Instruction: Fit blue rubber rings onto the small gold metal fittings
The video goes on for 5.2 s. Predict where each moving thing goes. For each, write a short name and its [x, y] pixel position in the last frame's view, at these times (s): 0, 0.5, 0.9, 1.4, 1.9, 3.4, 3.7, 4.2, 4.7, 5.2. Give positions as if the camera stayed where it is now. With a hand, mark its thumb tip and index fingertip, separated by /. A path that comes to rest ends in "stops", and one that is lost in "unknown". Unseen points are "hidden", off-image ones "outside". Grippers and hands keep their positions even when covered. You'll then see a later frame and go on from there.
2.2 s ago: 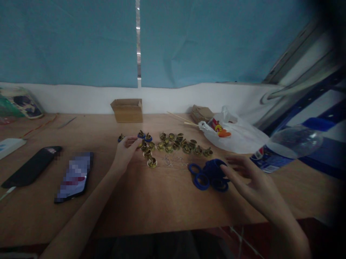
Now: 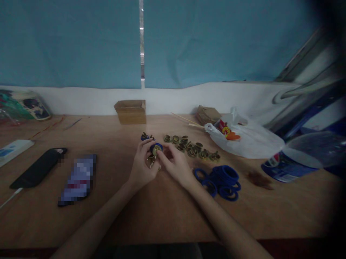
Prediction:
blue rubber ring: [157, 147] [156, 146] [156, 148] [154, 147] [155, 150] [154, 152] [154, 152] [150, 155] [149, 156] [147, 158]
left hand: [158, 157]/[156, 141] [155, 153]/[156, 145] [158, 155]/[157, 145] [157, 154]/[156, 144] [160, 157]/[159, 145] [159, 158]/[157, 146] [157, 155]/[156, 147] [155, 152]/[153, 151] [157, 154]/[157, 154] [157, 152]/[159, 148]
right hand: [158, 152]/[158, 147] [161, 153]/[160, 145] [162, 153]/[160, 146] [161, 151]/[158, 144] [160, 151]/[158, 147] [161, 156]/[159, 156] [162, 148]/[163, 147] [159, 151]/[163, 156] [155, 157]/[165, 156] [157, 155]/[163, 157]

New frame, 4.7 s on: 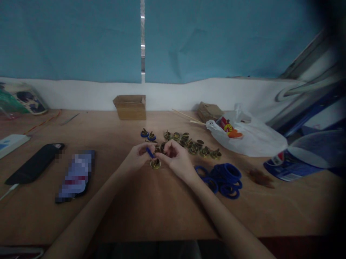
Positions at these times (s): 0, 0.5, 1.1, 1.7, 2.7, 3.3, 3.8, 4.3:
blue rubber ring: [150, 153] [148, 156] [151, 157] [142, 147] [151, 155] [158, 166] [148, 153] [146, 153]
gold metal fitting: [162, 149] [161, 149] [161, 150] [151, 146] [158, 154] [158, 154] [165, 149] [175, 153]
left hand: [159, 152]/[158, 151] [158, 149]/[160, 145] [160, 151]/[160, 147] [148, 139]/[150, 140] [159, 148]/[159, 148] [164, 162]/[161, 143] [155, 147]/[153, 144] [151, 150]/[149, 147]
right hand: [156, 154]/[167, 154] [158, 152]/[164, 155] [160, 157]/[165, 161] [174, 147]/[178, 155] [170, 148]/[172, 155] [159, 154]/[159, 156] [167, 143]/[164, 147] [171, 159]/[176, 154]

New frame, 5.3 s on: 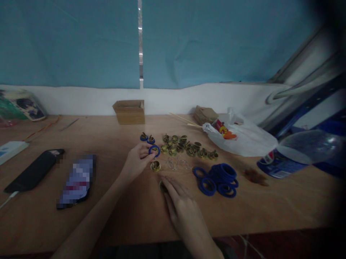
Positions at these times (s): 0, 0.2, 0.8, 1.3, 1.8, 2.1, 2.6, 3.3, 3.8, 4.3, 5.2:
blue rubber ring: [154, 151] [154, 150] [152, 149] [166, 162] [197, 172] [238, 168] [225, 169] stops
gold metal fitting: [163, 186] [153, 189] [150, 187] hidden hidden hidden hidden [146, 172] [146, 172] [146, 172] hidden
blue rubber ring: [151, 141] [151, 141] [151, 141] [151, 141] [151, 141] [151, 141] [151, 141] [152, 143] [167, 147] [160, 145] [158, 154]
gold metal fitting: [151, 138] [151, 138] [151, 138] [151, 138] [151, 138] [151, 138] [151, 138] [159, 142] [165, 145] [159, 149] [159, 158]
left hand: [157, 153]/[152, 148] [157, 151]/[151, 145] [154, 148]/[149, 144] [166, 163]/[165, 158] [174, 170]/[177, 170] [168, 161]/[170, 164] [165, 157]/[167, 160] [153, 137]/[151, 138] [165, 140]/[161, 143] [158, 151]/[152, 142] [162, 165]/[156, 157]
right hand: [170, 195]/[161, 179] [161, 202]/[153, 182] [155, 207]/[148, 188] [170, 180]/[179, 163] [197, 181]/[202, 167] [234, 170]/[239, 162] [224, 173]/[231, 166] [243, 201]/[242, 195] [197, 181]/[194, 178] [162, 150]/[161, 153] [165, 157]/[164, 153]

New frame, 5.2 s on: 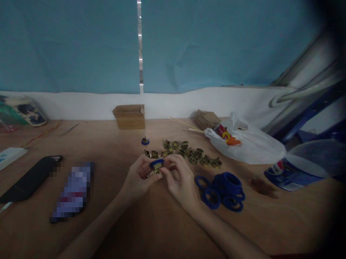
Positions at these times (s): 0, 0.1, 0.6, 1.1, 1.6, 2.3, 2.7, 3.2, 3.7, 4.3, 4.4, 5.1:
blue rubber ring: [157, 163] [157, 164] [158, 164] [155, 166] [157, 165] [153, 172] [150, 174] [146, 173] [147, 173] [150, 177] [149, 176] [142, 172]
gold metal fitting: [157, 168] [157, 168] [158, 166] [155, 161] [156, 161] [161, 161] [163, 160] [158, 165] [158, 168] [159, 167] [160, 169] [154, 159]
left hand: [161, 175]/[155, 166] [162, 176]/[156, 166] [158, 171]/[158, 159] [151, 168]/[150, 163] [153, 169]/[150, 165] [154, 170]/[151, 166] [155, 166]/[150, 163] [155, 162]/[157, 159] [155, 162]/[157, 159] [159, 168]/[163, 164] [158, 166]/[161, 164] [153, 161]/[153, 156]
right hand: [164, 167]/[163, 163] [165, 168]/[164, 164] [165, 167]/[163, 166] [161, 169]/[159, 164] [163, 169]/[160, 163] [163, 164]/[164, 161] [165, 162]/[168, 158] [161, 171]/[157, 166] [158, 174]/[159, 173] [160, 176]/[164, 181] [160, 176]/[164, 181] [171, 167]/[172, 167]

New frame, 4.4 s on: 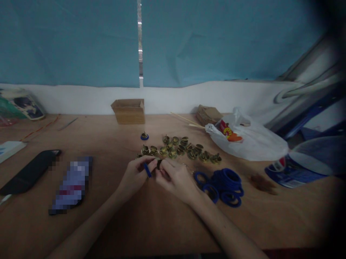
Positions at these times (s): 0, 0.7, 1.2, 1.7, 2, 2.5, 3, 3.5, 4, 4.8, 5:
blue rubber ring: [148, 170] [141, 167] [147, 176] [151, 184] [146, 174] [143, 162] [147, 158] [161, 183] [244, 176] hidden hidden
gold metal fitting: [159, 164] [153, 153] [154, 159] [159, 162] [172, 150] [165, 137] [158, 143] stops
left hand: [157, 161]/[160, 159] [152, 156]/[152, 151] [155, 167]/[154, 152] [156, 174]/[159, 157] [152, 163]/[150, 156] [149, 163]/[146, 160] [146, 153]/[146, 153] [163, 178]/[160, 173] [172, 184]/[169, 188] [170, 179]/[166, 184] [164, 171]/[163, 176]
right hand: [158, 171]/[163, 176] [170, 162]/[171, 163] [157, 168]/[163, 171] [155, 166]/[157, 164] [168, 152]/[170, 149] [162, 139]/[165, 138] [155, 149]/[152, 142] [162, 193]/[163, 175] [236, 180]/[239, 166] [209, 182]/[207, 174] [165, 201]/[160, 205]

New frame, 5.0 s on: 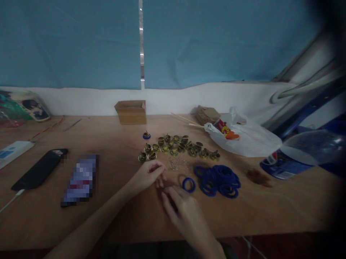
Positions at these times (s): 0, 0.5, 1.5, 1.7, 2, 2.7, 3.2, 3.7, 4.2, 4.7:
blue rubber ring: [147, 137] [147, 137] [161, 147] [160, 151] [157, 152] [157, 153] stops
gold metal fitting: [147, 134] [147, 134] [158, 151] [158, 155] [158, 156] [157, 157] [157, 154] [157, 160] stops
blue rubber ring: [189, 185] [170, 180] stops
left hand: [167, 166]/[166, 172] [143, 138]/[144, 137] [156, 159]/[156, 143] [159, 162]/[157, 142] [157, 156]/[158, 149] [157, 157]/[158, 151] [158, 159]/[157, 151] [161, 165]/[159, 154] [161, 163]/[160, 152] [160, 162]/[159, 152]
right hand: [169, 193]/[164, 197] [168, 192]/[165, 197] [160, 154]/[162, 145] [160, 154]/[159, 149] [163, 153]/[164, 151] [160, 155]/[163, 152] [160, 155]/[163, 152] [162, 158]/[163, 156] stops

